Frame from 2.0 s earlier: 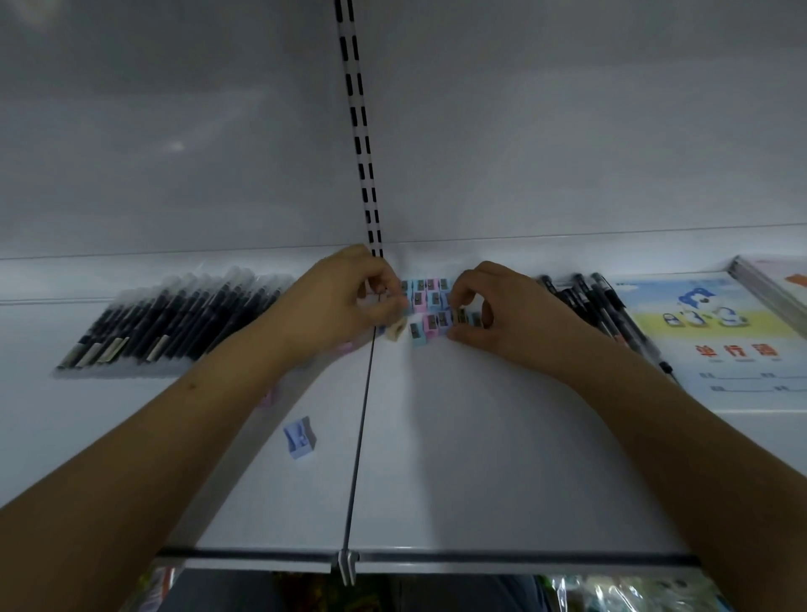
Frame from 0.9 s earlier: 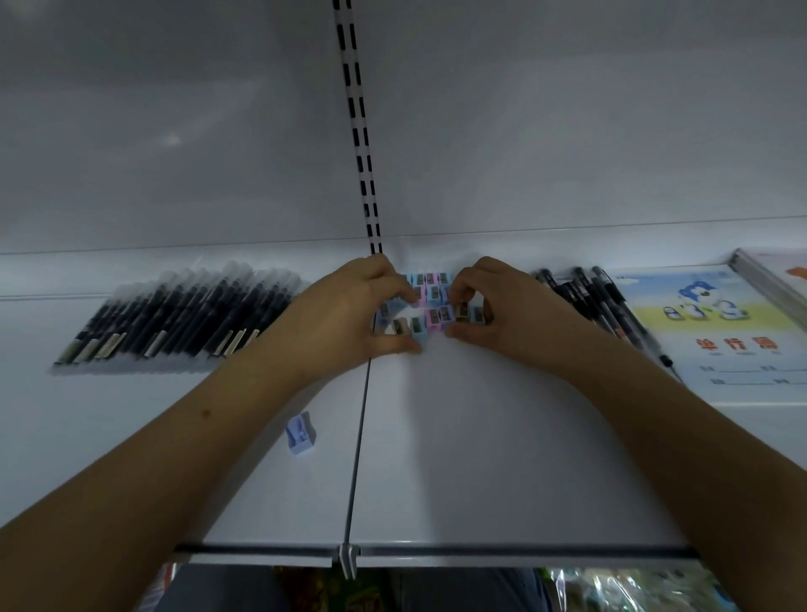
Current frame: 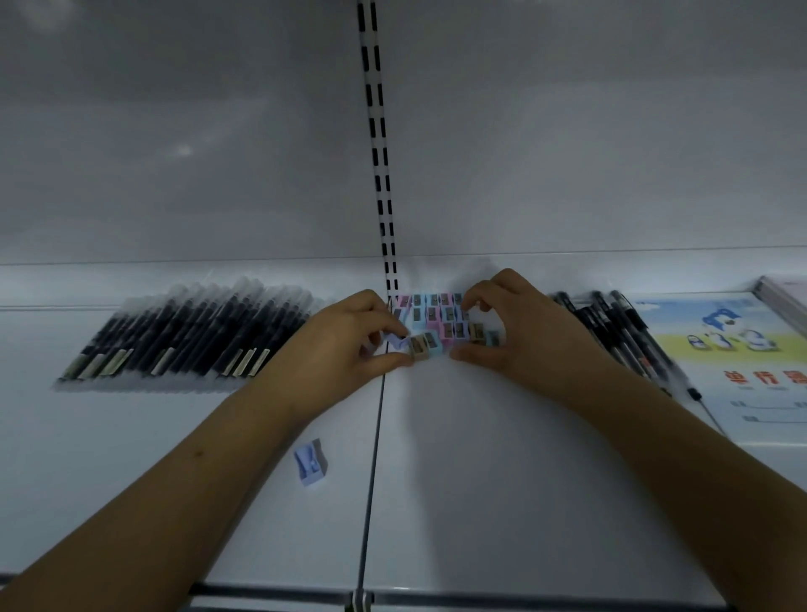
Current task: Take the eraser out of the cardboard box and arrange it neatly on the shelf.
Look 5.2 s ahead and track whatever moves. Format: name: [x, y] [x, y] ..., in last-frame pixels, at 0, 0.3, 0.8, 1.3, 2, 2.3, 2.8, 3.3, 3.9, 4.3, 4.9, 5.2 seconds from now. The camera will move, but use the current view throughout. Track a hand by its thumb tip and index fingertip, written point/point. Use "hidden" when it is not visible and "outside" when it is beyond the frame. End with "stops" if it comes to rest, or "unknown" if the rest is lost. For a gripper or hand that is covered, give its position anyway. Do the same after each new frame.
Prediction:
yellow pencil sharpener: [477, 332] [477, 332] [477, 332] [477, 332] [477, 332] [477, 332] [477, 332] [477, 332] [477, 332] [477, 332] [483, 332] [472, 361]
light blue pencil sharpener: [493, 338] [493, 338] [493, 338] [493, 338] [493, 338] [493, 338] [493, 338] [493, 338] [493, 338] [493, 338] [502, 338] [489, 361]
left hand: [408, 361]/[406, 336] [397, 357]/[396, 345] [410, 352]/[394, 318] [424, 353]/[413, 321] [409, 343]/[402, 319] [419, 351]/[400, 318] [425, 341]/[389, 332] [443, 354]/[409, 314] [422, 342]/[423, 331] [410, 340]/[403, 320] [400, 331]/[401, 313] [403, 338]/[407, 325]
right hand: [448, 348]/[463, 306] [443, 350]/[449, 301] [450, 355]/[460, 313] [448, 346]/[449, 331] [452, 338]/[453, 295] [451, 341]/[456, 294] [452, 344]/[474, 316] [456, 344]/[462, 307] [440, 342]/[440, 323] [465, 343]/[476, 318] [475, 348]/[482, 328] [462, 379]/[466, 357]

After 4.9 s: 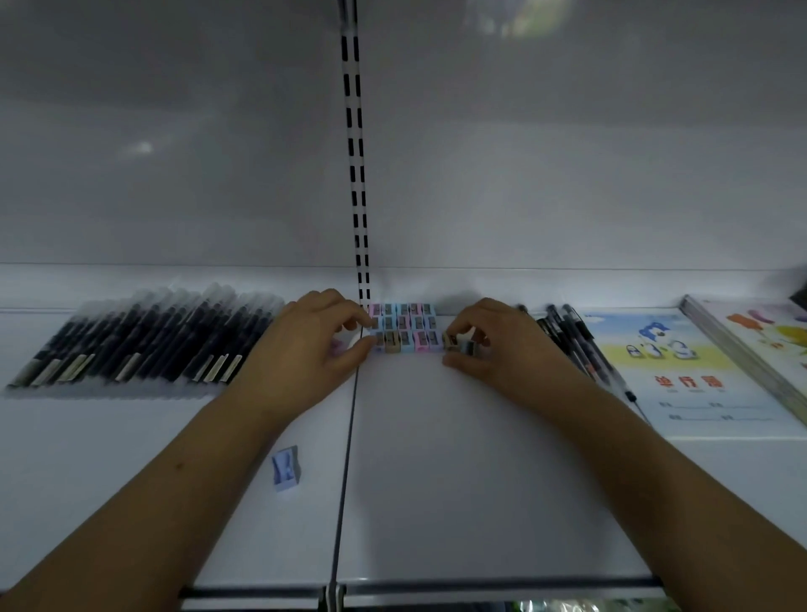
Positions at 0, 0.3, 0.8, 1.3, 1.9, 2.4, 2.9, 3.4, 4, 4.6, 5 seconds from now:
pink pencil sharpener: hidden hidden hidden [239, 408] [239, 408] [239, 408] [239, 408] [242, 423] [363, 377] [391, 391] [391, 391]
pink pencil sharpener: hidden [338, 346] [338, 346] [338, 346] [338, 346] [338, 346] [338, 346] [332, 348] [473, 366] [465, 376] [460, 383]
yellow pencil sharpener: [450, 341] [439, 367] [431, 367] [417, 369] [406, 376] stops
light blue pencil sharpener: [467, 346] [455, 367] hidden hidden [421, 380] [430, 378] [423, 380] stops
left hand: [372, 339]/[373, 321] [375, 345]/[379, 333] [411, 384]/[412, 351] [411, 372]/[412, 359] [393, 373]/[411, 369] [399, 386]/[406, 378] [267, 331]/[278, 321] [253, 430]/[252, 423] [360, 350]/[350, 383] [295, 367]/[295, 373] [295, 484]/[289, 457]
right hand: [442, 356]/[448, 337] [429, 384]/[434, 364] [420, 391]/[421, 360] [409, 395]/[408, 342] [420, 395]/[425, 375] [424, 394]/[432, 367] [397, 366]/[406, 341] [326, 353]/[326, 342] [444, 374]/[467, 367] [405, 354]/[410, 353] [260, 393]/[287, 366]

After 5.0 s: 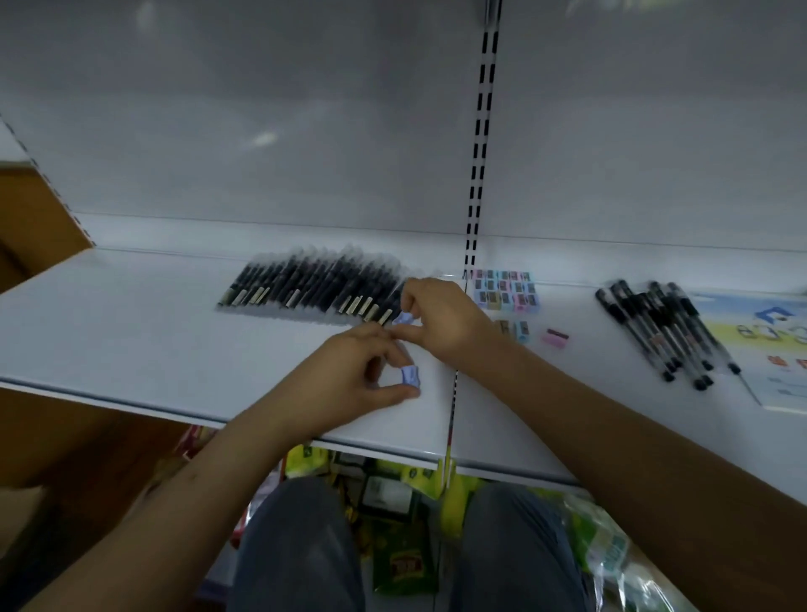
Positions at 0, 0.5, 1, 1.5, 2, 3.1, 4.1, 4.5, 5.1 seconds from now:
lavender pencil sharpener: [410, 377] [450, 322] [478, 339] [475, 331] [472, 332] hidden [475, 310] stops
lavender pencil sharpener: [403, 318] [565, 307] [578, 333] [557, 332] [555, 337] hidden [541, 315] stops
pink pencil sharpener: [492, 336] [492, 336] [492, 336] [490, 331] [485, 329] hidden [488, 312] stops
pink pencil sharpener: [555, 338] [555, 338] [555, 338] [537, 334] [531, 331] hidden [530, 314] stops
light blue pencil sharpener: [521, 331] [521, 331] [521, 331] [521, 331] [517, 329] [518, 313] stops
left hand: [416, 391]/[412, 371] [441, 311]/[440, 334] [481, 324]/[460, 340] [498, 344]/[506, 314] [500, 342]/[502, 319] [492, 318]/[488, 303] [499, 319]/[474, 274] [475, 324]/[467, 298] [473, 319]/[463, 308]
right hand: [386, 327]/[406, 310] [562, 286]/[548, 298] [570, 316]/[560, 322] [541, 345]/[534, 325] [523, 341]/[541, 332] [527, 321]/[534, 311] [513, 315]/[533, 277] [543, 325]/[562, 295] [543, 322]/[546, 308]

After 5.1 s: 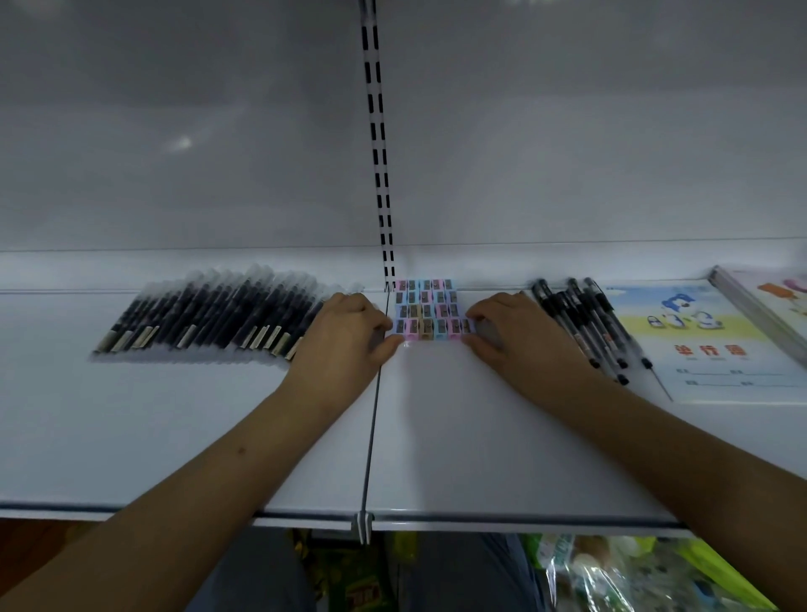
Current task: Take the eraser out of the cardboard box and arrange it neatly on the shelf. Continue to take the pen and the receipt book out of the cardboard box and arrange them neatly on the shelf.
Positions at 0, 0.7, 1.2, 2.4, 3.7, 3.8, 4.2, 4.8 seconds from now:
lavender pencil sharpener: [468, 326] [407, 355] [399, 348] hidden hidden hidden hidden hidden
left hand: [395, 338]/[385, 326] [341, 371]/[342, 350] [334, 371]/[337, 353] outside outside outside outside outside
right hand: [466, 334]/[469, 317] [403, 365]/[408, 340] [391, 358]/[397, 348] outside outside outside outside outside

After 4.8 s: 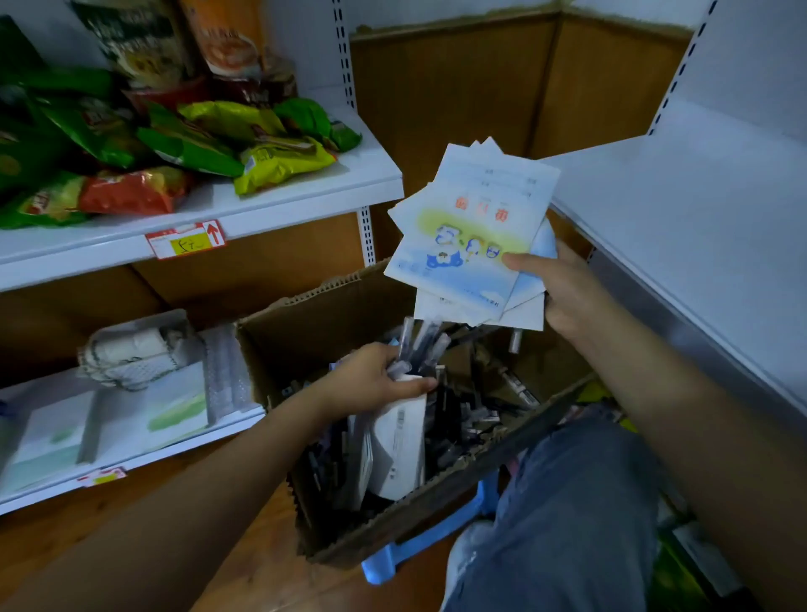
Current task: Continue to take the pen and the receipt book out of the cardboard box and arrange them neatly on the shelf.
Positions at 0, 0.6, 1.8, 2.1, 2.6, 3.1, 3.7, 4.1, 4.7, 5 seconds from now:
stack of cartoon-cover booklets: [473, 233] [700, 123] hidden hidden outside outside stops
cartoon-cover booklet with white back: [397, 439] [576, 281] hidden outside outside outside stops
bunch of black pens: [420, 347] [436, 119] outside outside outside outside outside outside outside outside
left hand: [438, 382]/[406, 388] [480, 144]/[470, 172] outside outside outside outside outside outside outside outside
right hand: [498, 262]/[507, 233] [756, 178]/[762, 138] unknown

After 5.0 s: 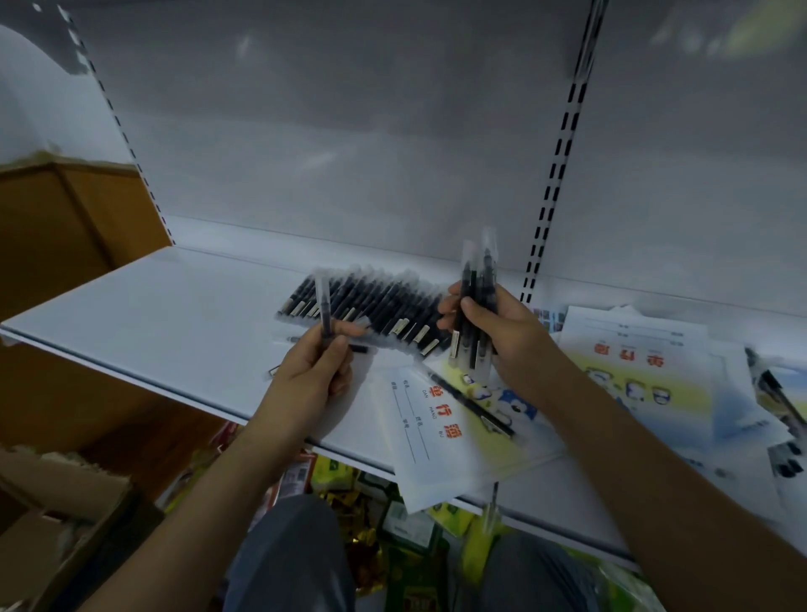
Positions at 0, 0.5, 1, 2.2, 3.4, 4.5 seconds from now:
bunch of black pens: [474, 307] [478, 320] [479, 322] [509, 309] [505, 326] [486, 309]
black pen with clear cap: [325, 312] [336, 301] [432, 238] [428, 285] [326, 187] [375, 278]
black pen with clear cap: hidden hidden hidden [486, 304] [425, 225] hidden
left hand: [339, 337]/[362, 331] [348, 331]/[371, 325] [461, 262]/[454, 260] [438, 300]/[432, 320] [375, 201]/[379, 197] [382, 289]/[386, 311]
right hand: [465, 302]/[449, 295] [464, 305]/[448, 292] [460, 307]/[440, 307] [486, 277]/[472, 312] [490, 275]/[467, 320] [462, 309]/[477, 339]

